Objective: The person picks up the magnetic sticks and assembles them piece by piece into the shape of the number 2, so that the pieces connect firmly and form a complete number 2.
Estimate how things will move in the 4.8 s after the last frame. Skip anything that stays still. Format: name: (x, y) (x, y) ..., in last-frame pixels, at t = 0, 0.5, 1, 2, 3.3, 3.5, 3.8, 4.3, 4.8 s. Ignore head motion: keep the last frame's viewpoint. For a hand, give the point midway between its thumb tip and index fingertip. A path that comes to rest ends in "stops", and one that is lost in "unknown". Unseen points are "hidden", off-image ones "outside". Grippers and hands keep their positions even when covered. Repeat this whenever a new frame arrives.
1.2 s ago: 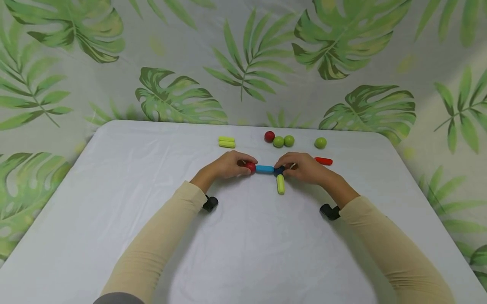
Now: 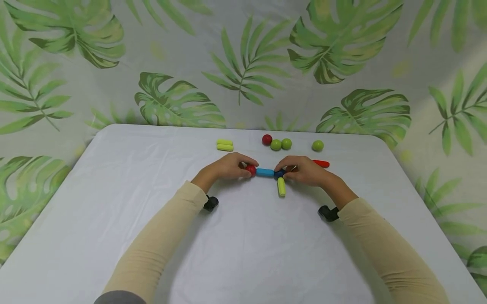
red magnetic ball: (267, 140) (267, 140) (267, 140) (267, 140) (260, 137) (250, 140) (236, 159) (223, 181) (247, 178)
left hand: (258, 169) (262, 144) (268, 137) (269, 139) (266, 137) (256, 141) (242, 160) (230, 181) (253, 178)

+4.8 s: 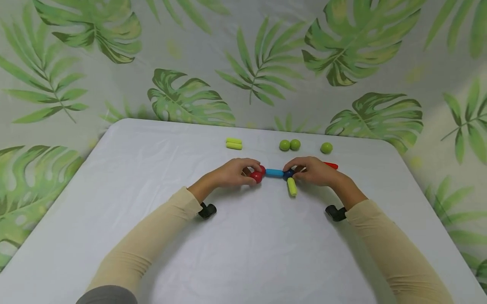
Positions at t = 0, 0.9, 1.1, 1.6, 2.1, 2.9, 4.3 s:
red magnetic ball: (256, 177) (252, 173) (249, 175) (252, 179) (258, 186) (273, 197) (285, 199)
left hand: (262, 177) (257, 174) (255, 175) (258, 180) (263, 186) (277, 196) (267, 169)

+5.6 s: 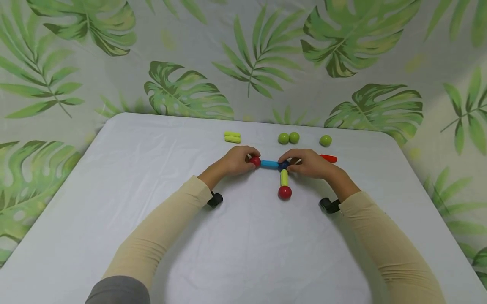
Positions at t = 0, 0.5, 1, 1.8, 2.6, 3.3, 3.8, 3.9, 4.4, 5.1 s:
yellow-green magnetic stick: (233, 139) (233, 139) (233, 139) (233, 139) (233, 139) (232, 140) (234, 143) (235, 143) (231, 145) (227, 167)
left hand: (260, 161) (259, 161) (231, 162) (222, 158) (228, 144) (232, 139) (236, 142) (236, 143) (233, 145) (231, 169)
right hand: (286, 166) (290, 179) (286, 194) (286, 192) (285, 190) stops

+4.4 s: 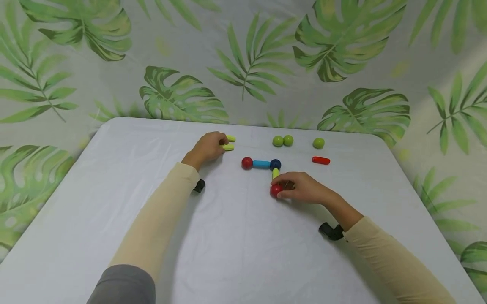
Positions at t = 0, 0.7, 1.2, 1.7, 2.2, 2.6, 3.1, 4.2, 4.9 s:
yellow-green magnetic stick: (226, 148) (223, 170) (240, 182) (247, 185) (251, 186) (256, 187) (258, 187) stops
left hand: (228, 148) (227, 171) (243, 182) (250, 185) (254, 186) (259, 187) (262, 187) stops

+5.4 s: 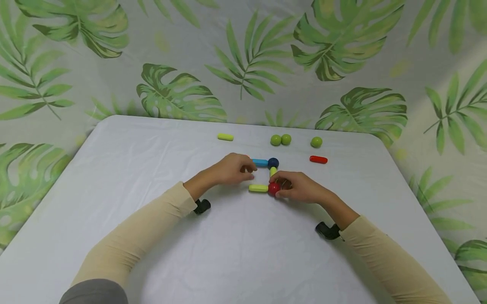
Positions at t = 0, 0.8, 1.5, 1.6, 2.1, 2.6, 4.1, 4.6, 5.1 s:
green magnetic ball: (275, 140) (275, 140) (275, 140) (276, 140) (274, 141) (266, 140) (223, 179) (221, 191) (232, 191)
left hand: (258, 173) (268, 140) (277, 137) (277, 137) (278, 141) (272, 139) (229, 181) (225, 191) (237, 189)

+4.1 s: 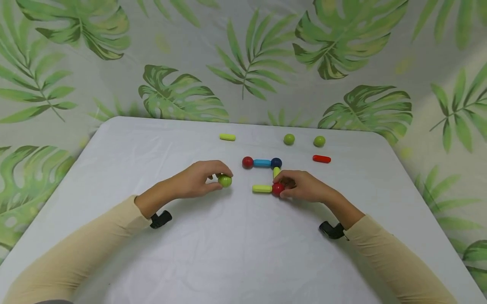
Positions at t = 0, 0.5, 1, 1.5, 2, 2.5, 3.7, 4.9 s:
green magnetic ball: (224, 180) (223, 192) (234, 191) (239, 186) (241, 182) stops
left hand: (231, 181) (228, 191) (239, 190) (244, 185) (246, 181) (247, 179) (248, 178) (204, 173)
right hand: (280, 189) (280, 189) (280, 189) (279, 189) (276, 188) (274, 186) (275, 183) (248, 177)

